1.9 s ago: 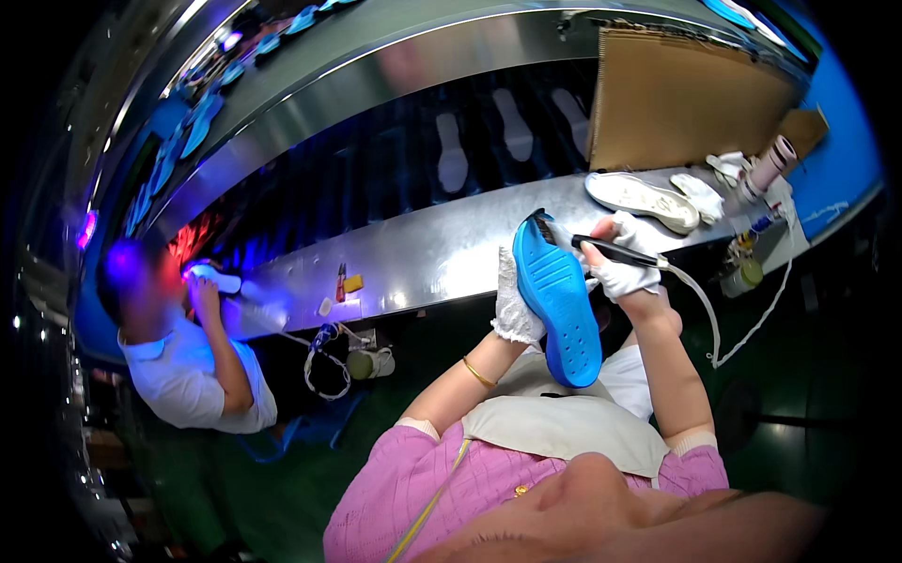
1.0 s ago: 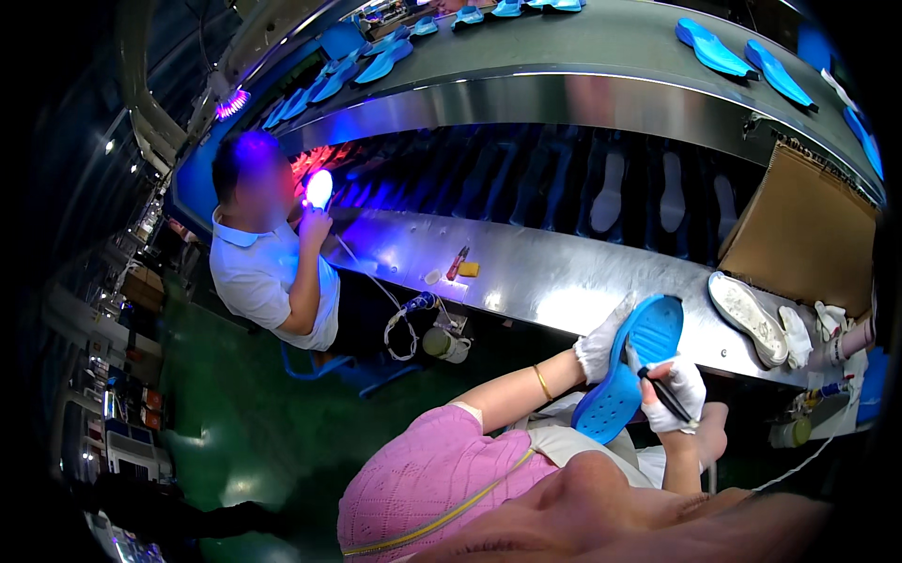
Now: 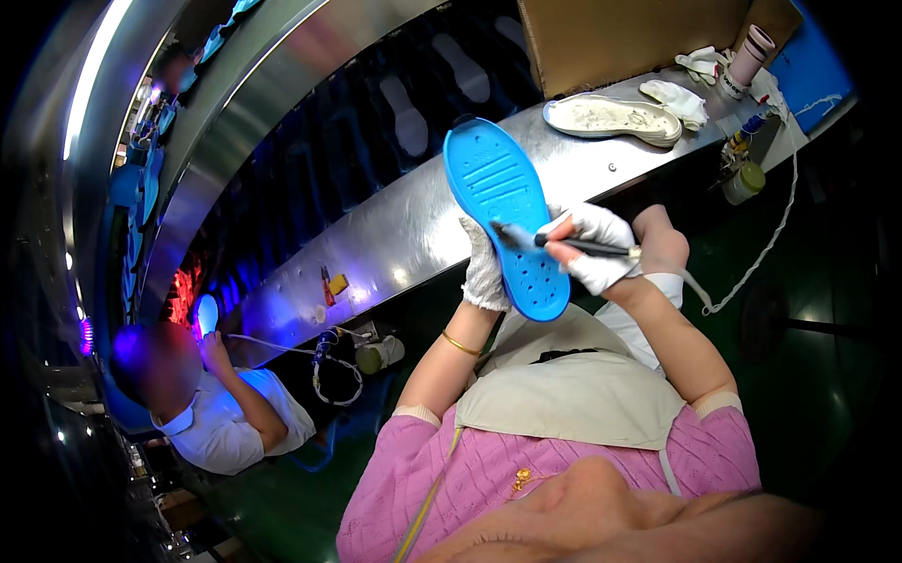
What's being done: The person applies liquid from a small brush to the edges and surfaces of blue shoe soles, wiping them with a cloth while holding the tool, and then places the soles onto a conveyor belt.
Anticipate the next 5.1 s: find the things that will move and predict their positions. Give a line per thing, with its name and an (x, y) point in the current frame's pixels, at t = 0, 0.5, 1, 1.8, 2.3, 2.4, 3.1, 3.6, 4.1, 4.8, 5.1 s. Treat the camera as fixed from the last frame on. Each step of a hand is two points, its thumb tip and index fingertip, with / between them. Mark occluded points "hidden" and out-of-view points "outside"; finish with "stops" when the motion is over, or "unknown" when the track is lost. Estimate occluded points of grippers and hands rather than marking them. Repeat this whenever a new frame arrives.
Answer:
blue shoe sole: (507, 218) (457, 181) (438, 162) (530, 156) (518, 165) (517, 164) (516, 149) (466, 210) (550, 235) (509, 201) (501, 196)
black brush with feed tube: (569, 245) (538, 275) (570, 238) (577, 219) (586, 212) (588, 192) (520, 248) (608, 195) (589, 223) (569, 266) (564, 267)
left hand: (454, 219)/(528, 200) (425, 191)/(482, 154) (385, 199)/(472, 130) (512, 122)/(527, 131) (513, 119)/(523, 131) (509, 119)/(521, 130) (482, 121)/(529, 137) (409, 162)/(480, 152) (502, 194)/(550, 186) (452, 177)/(506, 157) (435, 167)/(495, 147)
right hand: (550, 253)/(553, 243) (535, 281)/(535, 270) (556, 249)/(558, 238) (558, 244)/(556, 232) (568, 229)/(564, 221) (570, 220)/(567, 213) (533, 244)/(518, 228) (599, 202)/(599, 190) (568, 215)/(576, 197) (554, 261)/(553, 248) (551, 269)/(554, 258)

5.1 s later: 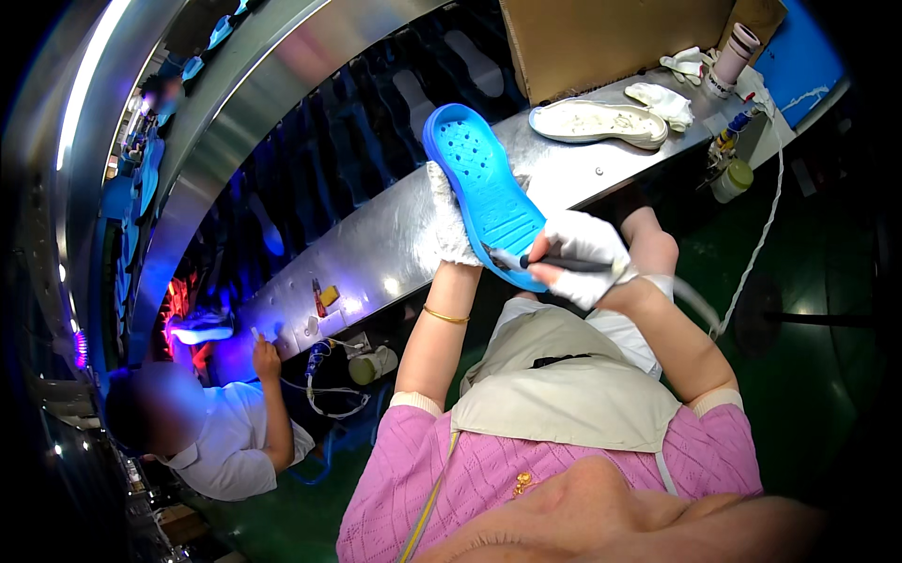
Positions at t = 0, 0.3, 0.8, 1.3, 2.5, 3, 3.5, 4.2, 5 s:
blue shoe sole: (489, 197) (508, 177) (490, 146) (490, 141) (545, 173) (503, 147) (501, 161) (503, 196) outside
black brush with feed tube: (552, 262) (592, 202) (556, 269) (571, 240) (571, 225) (554, 269) (560, 248) (574, 241) (628, 188)
left hand: (423, 169)/(482, 149) (436, 201)/(504, 164) (426, 190)/(492, 149) (419, 170)/(483, 141) (510, 149)/(531, 162) (449, 149)/(514, 140) (448, 173)/(505, 154) (452, 207)/(505, 193) outside
right hand: (540, 265)/(542, 253) (568, 208)/(570, 202) (542, 268)/(545, 261) (548, 256)/(553, 245) (560, 247)/(556, 235) (534, 270)/(534, 253) (532, 257)/(529, 239) (563, 239)/(566, 231) (602, 195)/(611, 182)

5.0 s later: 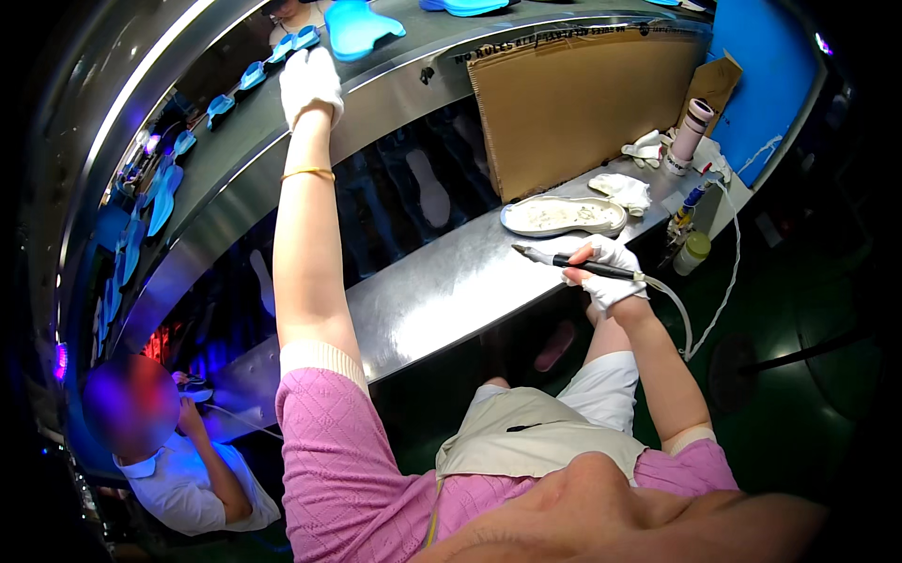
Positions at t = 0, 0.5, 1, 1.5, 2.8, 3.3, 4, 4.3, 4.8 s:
blue shoe sole: (163, 197) (163, 197) (163, 197) (173, 190) (795, 155) hidden hidden hidden hidden
black brush with feed tube: (581, 265) (578, 215) (578, 207) stops
left hand: (330, 42)/(316, 44) (327, 113)/(319, 99) (332, 109)/(325, 98) (170, 218)/(160, 197) (460, 247)/(477, 245) (428, 424)/(428, 430) (435, 504)/(435, 514) (433, 496)/(432, 505) (446, 498)/(444, 505)
right hand: (563, 276)/(571, 264) (580, 206)/(576, 208) (602, 206)/(598, 208) (593, 321)/(590, 318) (688, 234)/(730, 164) (611, 361)/(631, 301) (627, 376)/(651, 323) (622, 373)/(644, 321) (553, 290)/(566, 248)

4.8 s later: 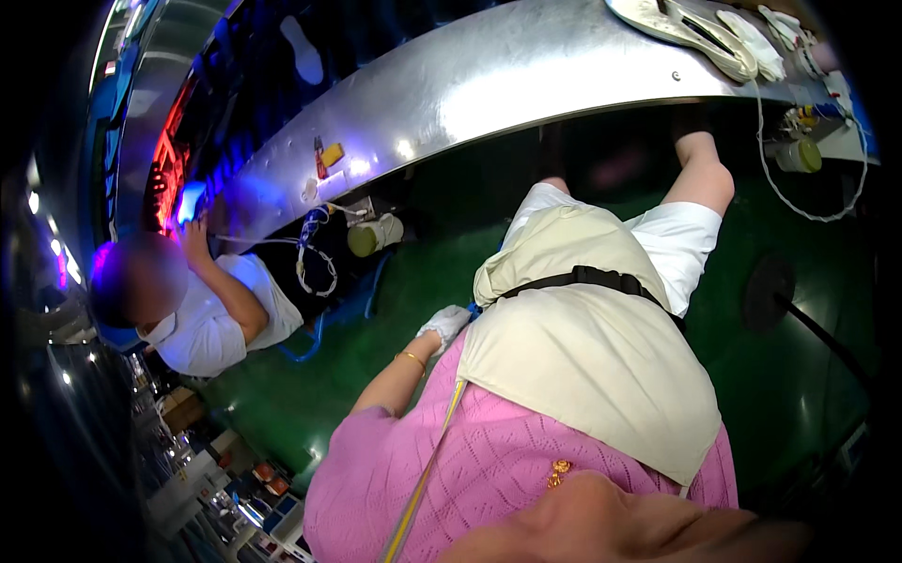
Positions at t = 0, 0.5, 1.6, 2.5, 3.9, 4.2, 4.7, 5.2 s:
blue shoe sole: hidden hidden hidden hidden hidden hidden (615, 109) (538, 71)
left hand: (471, 317)/(467, 322) (478, 318)/(472, 324) (481, 307)/(476, 306) (492, 312)/(491, 308) (489, 317)/(483, 314) (487, 299)/(480, 294) (537, 81)/(586, 60) (455, 39)/(530, 28)
right hand: (653, 110)/(682, 69) (658, 103)/(686, 67) (668, 104)/(694, 70) (667, 100)/(690, 67) (674, 97)/(693, 64) unknown

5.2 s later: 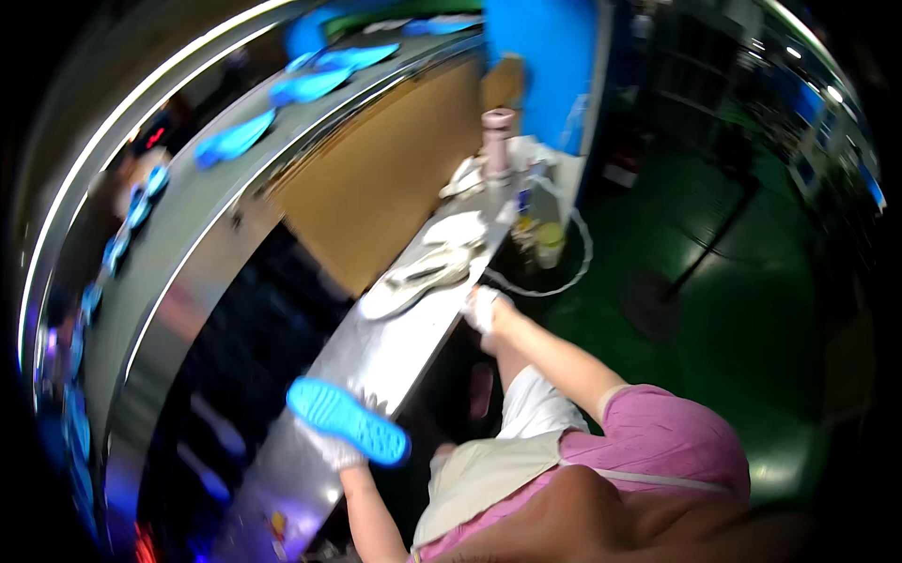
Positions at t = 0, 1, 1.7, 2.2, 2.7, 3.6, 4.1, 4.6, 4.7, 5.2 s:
blue shoe sole: (348, 421) (351, 411) (353, 409) (390, 416) (393, 418) (393, 440) (359, 401) (298, 392) (294, 392) (313, 361)
black brush with feed tube: (430, 270) (430, 270) (404, 298) (395, 366) (397, 384) (431, 420) (415, 409) (408, 401) (405, 391) (411, 397)
left hand: (297, 421)/(331, 382) (304, 413)/(337, 376) (301, 416)/(323, 382) (320, 428)/(351, 376) (330, 425)/(358, 384) (320, 436)/(376, 393) (327, 420)/(370, 381) (276, 431)/(307, 362) (274, 433)/(302, 361) (292, 396)/(335, 342)
right hand: (471, 286)/(472, 292) (468, 240)/(466, 232) (404, 308)/(399, 298) (382, 376)/(387, 359) (378, 399)/(376, 382) (420, 433)/(417, 424) (411, 424)/(410, 414) (398, 416)/(396, 407) (398, 411)/(398, 400) (408, 415)/(406, 407)

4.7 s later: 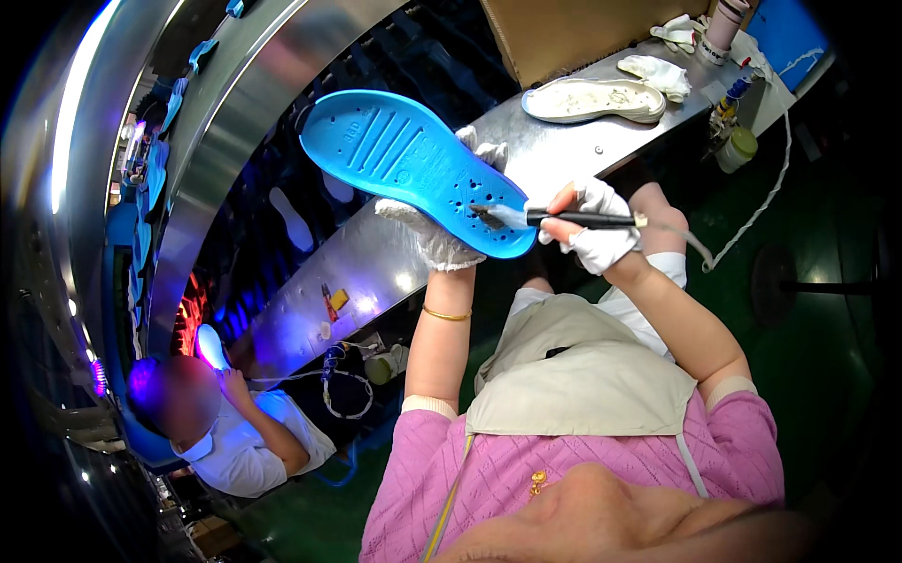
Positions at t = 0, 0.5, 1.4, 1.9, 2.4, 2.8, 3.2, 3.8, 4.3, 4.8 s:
blue shoe sole: (419, 169) (461, 137) (496, 162) (410, 157) (540, 224) (524, 211) (496, 196) (499, 167) (474, 140) (471, 134)
black brush with feed tube: (567, 218) (566, 227) (575, 189) (599, 158) (582, 176) (563, 239) (566, 250) (593, 198) (560, 254) (567, 227)
left hand: (374, 215)/(441, 135) (418, 174)/(493, 125) (488, 120)/(504, 131) (355, 148)/(407, 119) (489, 198)/(541, 179) (467, 186)/(513, 166) (437, 178)/(489, 153) (437, 198)/(497, 153) (419, 195)/(475, 148) (411, 171)/(472, 132)
right hand: (542, 236)/(548, 223) (548, 245)/(550, 235) (553, 212)/(553, 206) (578, 174)/(583, 159) (558, 183)/(564, 170) (548, 230)/(546, 213) (543, 254)/(540, 239) (563, 212)/(568, 201) (540, 259)/(544, 248) (549, 245)/(553, 238)

